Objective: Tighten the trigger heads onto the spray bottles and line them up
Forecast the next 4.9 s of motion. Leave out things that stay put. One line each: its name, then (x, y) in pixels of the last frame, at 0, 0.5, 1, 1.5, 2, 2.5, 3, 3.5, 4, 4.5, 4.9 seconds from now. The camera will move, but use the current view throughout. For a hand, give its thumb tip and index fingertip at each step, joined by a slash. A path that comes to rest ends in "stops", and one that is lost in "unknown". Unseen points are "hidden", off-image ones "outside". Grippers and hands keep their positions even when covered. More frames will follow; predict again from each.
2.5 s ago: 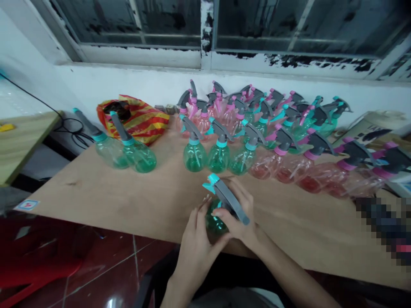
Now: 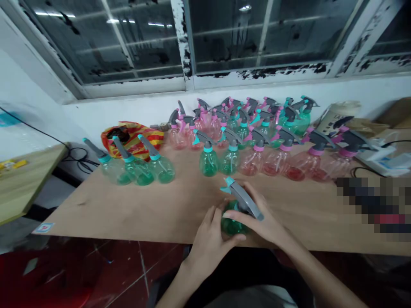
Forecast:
green spray bottle with grey and teal trigger: (235, 215) (244, 210) (241, 206) stops
left hand: (242, 235)/(231, 201) (234, 231)/(222, 200) (215, 208)/(212, 192) stops
right hand: (225, 211)/(227, 187) (234, 200)/(228, 190) (233, 195)/(231, 196) (230, 201)/(227, 179) (230, 198)/(229, 188) (229, 201)/(232, 177) (231, 201)/(229, 178) (230, 194)/(230, 193) (230, 197)/(234, 173) (228, 198)/(227, 176) (230, 195)/(228, 192)

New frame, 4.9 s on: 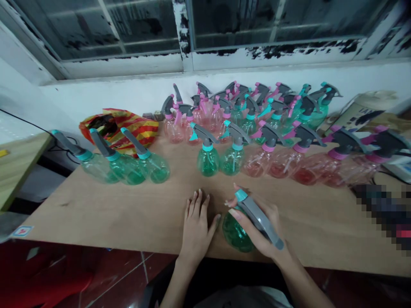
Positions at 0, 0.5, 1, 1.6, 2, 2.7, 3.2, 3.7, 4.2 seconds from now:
green spray bottle with grey and teal trigger: (243, 224) (241, 223) (240, 221) (239, 222) (238, 222) (197, 206) (181, 173) (178, 163) (178, 161)
left hand: (217, 214)/(210, 196) (217, 214)/(210, 195) (217, 214)/(210, 196) (217, 214)/(210, 196) (216, 213)/(210, 196) (203, 218)/(192, 196) (186, 186)/(171, 173) (182, 172)/(168, 164) (179, 191)/(164, 179)
right hand: (233, 210)/(231, 207) (231, 213)/(227, 192) (231, 212)/(229, 191) (227, 211)/(227, 203) (225, 220)/(222, 197) (180, 207)/(194, 176) (202, 194)/(208, 180) (208, 163)/(220, 154) (200, 159)/(213, 151)

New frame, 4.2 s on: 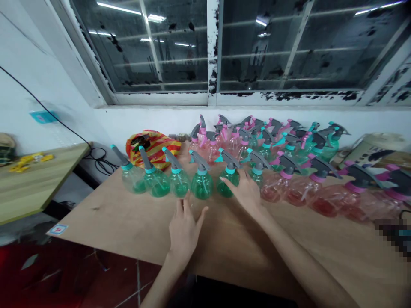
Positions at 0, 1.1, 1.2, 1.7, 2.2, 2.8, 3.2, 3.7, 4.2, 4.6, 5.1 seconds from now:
green spray bottle with grey and teal trigger: (229, 178) (275, 242) (276, 245) (283, 244) (282, 242) (279, 242) (279, 243) (280, 241) (280, 242) (276, 240) (272, 238)
left hand: (203, 205)/(190, 192) (286, 277)/(266, 229) (286, 280)/(266, 229) (242, 234)/(232, 213) stops
right hand: (224, 177)/(235, 171) (269, 233)/(266, 209) (269, 232)/(266, 209) (270, 229)/(267, 213) (273, 226)/(270, 220) (271, 229)/(265, 208) (269, 228)/(264, 216) (269, 228)/(265, 213) (269, 232)/(267, 206) (266, 228)/(260, 212) (261, 228)/(257, 210)

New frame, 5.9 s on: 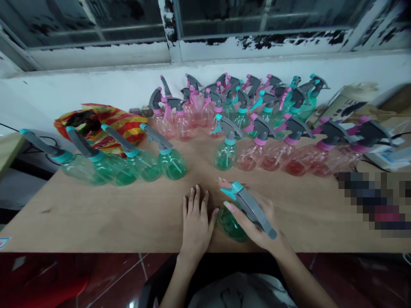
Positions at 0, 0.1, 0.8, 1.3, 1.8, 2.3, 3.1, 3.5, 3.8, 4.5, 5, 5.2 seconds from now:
green spray bottle with grey and teal trigger: (240, 215) (239, 214) (241, 213) (240, 212) (234, 205) (233, 207) (234, 203) (211, 174) (202, 163) (197, 157) stops
left hand: (214, 209)/(207, 192) (214, 208)/(207, 192) (214, 208)/(208, 192) (214, 208)/(208, 192) (211, 209)/(207, 191) (210, 209)/(208, 194) (201, 207)/(199, 192) (203, 211)/(201, 195) (203, 212)/(199, 195) (197, 201)/(186, 183) (200, 206)/(191, 187) (202, 214)/(194, 194)
right hand: (229, 206)/(222, 188) (229, 206)/(222, 190) (227, 209)/(222, 186) (227, 209)/(223, 180) (225, 194)/(220, 190) (217, 221)/(216, 179) (231, 221)/(243, 199) (208, 186)/(219, 169) (198, 171)/(209, 156) (194, 166)/(205, 147) (230, 170)/(232, 168) (232, 159)/(240, 152)

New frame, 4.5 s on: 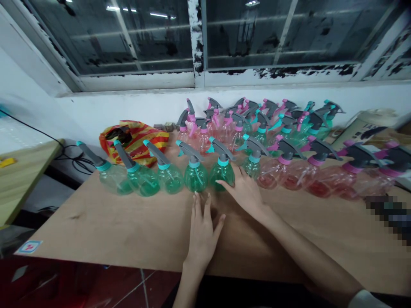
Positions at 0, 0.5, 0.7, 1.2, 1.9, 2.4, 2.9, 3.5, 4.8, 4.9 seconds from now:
green spray bottle with grey and teal trigger: (252, 165) (252, 165) (252, 165) (251, 171) (272, 222) (281, 228) (296, 231) (293, 230) (298, 233) (298, 233)
left hand: (221, 215)/(210, 195) (224, 221)/(215, 200) (227, 229)/(219, 207) (231, 241)/(225, 218) (263, 244)/(249, 208) (283, 258)/(258, 215) (244, 235)/(232, 204) (237, 226)/(226, 204) stops
right hand: (219, 179)/(230, 161) (260, 185)/(259, 183) (260, 174)/(266, 168) (245, 172)/(257, 165) (264, 235)/(278, 210) (277, 220)/(272, 195) (280, 213)/(276, 202) (278, 212)/(277, 214) (277, 221)/(273, 204) (277, 221)/(273, 202)

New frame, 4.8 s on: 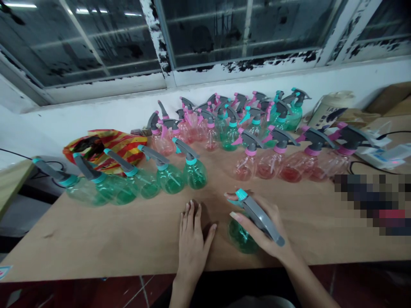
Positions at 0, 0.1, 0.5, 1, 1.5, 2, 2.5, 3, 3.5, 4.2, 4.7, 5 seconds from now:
green spray bottle with grey and teal trigger: (248, 226) (248, 226) (247, 225) (245, 225) (242, 222) (242, 219) (241, 214) (242, 213) (244, 217) (242, 212) (240, 206) (239, 207)
right hand: (234, 216)/(230, 200) (234, 216)/(230, 199) (235, 216)/(229, 196) (232, 218)/(226, 198) (230, 208)/(228, 203) (230, 213)/(225, 192) (230, 204)/(224, 187) (229, 206)/(228, 196) (230, 210)/(226, 192) (229, 206)/(227, 187) (227, 199)/(227, 190) (226, 200)/(226, 192)

